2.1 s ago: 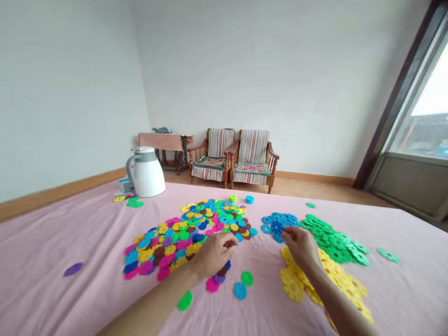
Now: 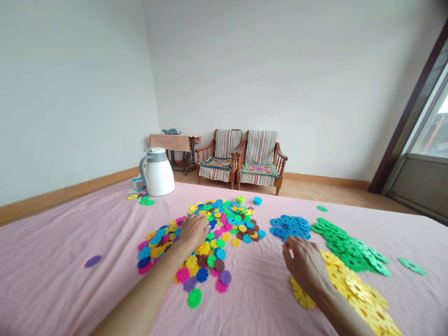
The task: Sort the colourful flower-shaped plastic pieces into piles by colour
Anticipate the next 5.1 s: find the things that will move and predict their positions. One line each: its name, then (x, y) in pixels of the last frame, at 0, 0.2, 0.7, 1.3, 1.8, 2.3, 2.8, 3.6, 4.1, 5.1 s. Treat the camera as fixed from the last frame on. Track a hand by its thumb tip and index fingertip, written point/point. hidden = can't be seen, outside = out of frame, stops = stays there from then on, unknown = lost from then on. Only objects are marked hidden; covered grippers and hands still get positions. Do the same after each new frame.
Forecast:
green flower-shaped piece: hidden hidden (207, 224) (224, 231) (261, 244) (343, 239) hidden hidden hidden hidden
left hand: (209, 225)/(208, 221) (206, 225)/(202, 218) (208, 228)/(215, 224) (227, 234)/(228, 234) (245, 243)/(246, 242) (237, 244)/(243, 246) (212, 238)/(217, 241) (213, 233)/(216, 231) (215, 234)/(212, 241) unknown
right hand: (287, 245)/(286, 252) (286, 245)/(285, 252) (286, 246)/(285, 254) (277, 247)/(274, 252) (267, 245)/(268, 253) (335, 234)/(342, 234) (268, 249)/(261, 244) (217, 265)/(213, 242) (228, 256)/(219, 248) (256, 232)/(254, 227)

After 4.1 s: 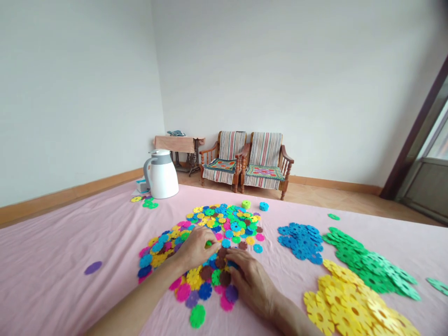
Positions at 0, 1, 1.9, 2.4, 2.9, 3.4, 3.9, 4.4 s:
green flower-shaped piece: hidden hidden (238, 237) (245, 240) (249, 242) (299, 229) (334, 231) hidden
right hand: (233, 268)/(224, 258) (264, 242)/(261, 236) (259, 250)/(250, 249) (257, 249)/(253, 241) (253, 244)/(250, 245) (304, 227)/(301, 226) (326, 223)/(324, 218) (252, 252)/(247, 241)

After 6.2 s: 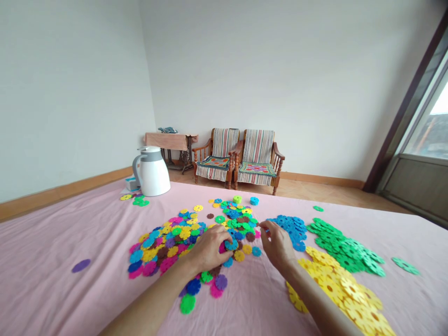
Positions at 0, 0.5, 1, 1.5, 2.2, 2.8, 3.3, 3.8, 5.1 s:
light blue flower-shaped piece: (231, 245) (232, 243) (235, 242) (251, 228) (254, 197) stops
left hand: (231, 251)/(232, 247) (228, 237)/(229, 243) (234, 232)/(229, 241) (229, 234)/(228, 242) (228, 235)/(229, 243) (227, 236)/(228, 244) (224, 233)/(226, 240) (220, 231)/(222, 234) (226, 238)/(230, 238)
right hand: (264, 229)/(259, 228) (257, 234)/(254, 237) (237, 252)/(235, 232) (250, 233)/(250, 221) (253, 198)/(256, 195) (252, 200)/(256, 198) (236, 214)/(233, 208) (228, 219)/(227, 223) (299, 224)/(297, 218)

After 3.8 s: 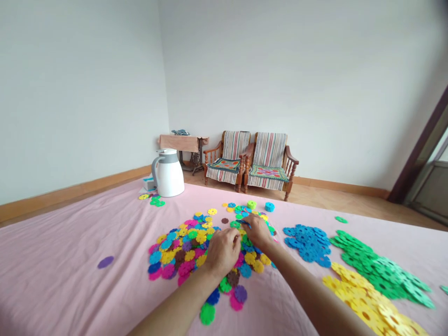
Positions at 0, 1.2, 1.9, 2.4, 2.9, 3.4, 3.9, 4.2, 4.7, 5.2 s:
blue flower-shaped piece: hidden hidden (245, 251) (244, 253) (259, 253) (313, 236) hidden hidden hidden hidden
left hand: (238, 237)/(240, 240) (244, 244)/(249, 245) (245, 255)/(246, 254) (248, 260)/(253, 249) (257, 250)/(257, 250) (235, 236)/(240, 236) (236, 244)/(240, 239) (241, 248)/(242, 242) (242, 251)/(240, 244) (245, 255)/(241, 246)
right hand: (244, 224)/(243, 228) (323, 235)/(320, 228) (274, 250)/(267, 253) (271, 256)/(261, 257) (259, 259)/(258, 261) (312, 235)/(309, 228) (273, 266)/(264, 258) (269, 262)/(259, 260) (269, 264)/(260, 262) (266, 262)/(261, 265)

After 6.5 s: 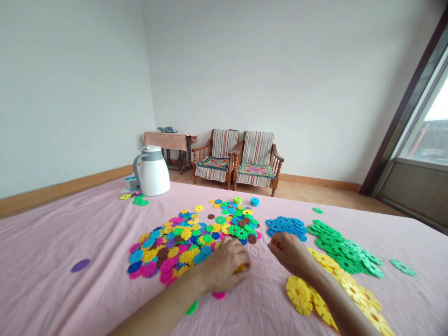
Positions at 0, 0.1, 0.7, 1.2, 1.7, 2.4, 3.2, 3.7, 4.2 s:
blue flower-shaped piece: hidden hidden hidden hidden hidden hidden (203, 224) (222, 221) (262, 232)
left hand: (248, 275)/(252, 273) (243, 268)/(247, 270) (231, 268)/(234, 258) (218, 238)/(226, 237) (226, 242)/(226, 242) (188, 224)/(194, 227) (199, 233)/(202, 224) (218, 222)/(220, 220) (226, 236)/(227, 237)
right hand: (273, 245)/(276, 254) (264, 247)/(266, 257) (260, 253)/(260, 262) (260, 254)/(260, 261) (255, 252)/(250, 258) (253, 252)/(246, 251) (253, 251)/(247, 252) (249, 248)/(245, 249) (267, 234)/(265, 233)

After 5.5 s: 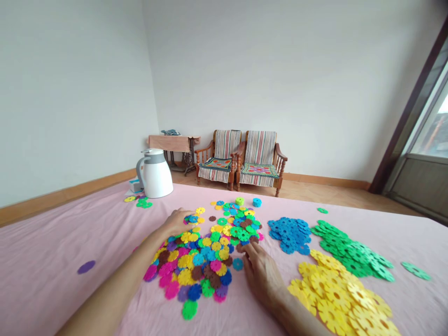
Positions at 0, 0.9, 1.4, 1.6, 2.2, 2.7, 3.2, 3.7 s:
blue flower-shaped piece: (191, 219) (244, 244) (292, 235) hidden hidden hidden hidden hidden
yellow flower-shaped piece: hidden hidden hidden hidden (196, 224) (195, 228) (195, 231) (207, 229)
left hand: (193, 226)/(197, 217) (243, 240)/(241, 244) (213, 242)/(216, 237) (208, 246)/(218, 238) (200, 225)/(203, 222) (192, 233)/(195, 230) (190, 227)/(203, 218) (205, 234)/(211, 225)
right hand: (248, 256)/(239, 254) (252, 242)/(251, 251) (287, 230)/(286, 227) (273, 235)/(269, 233) (266, 241)/(262, 241) (265, 242)/(261, 242) (264, 244)/(259, 246) (262, 244)/(257, 246)

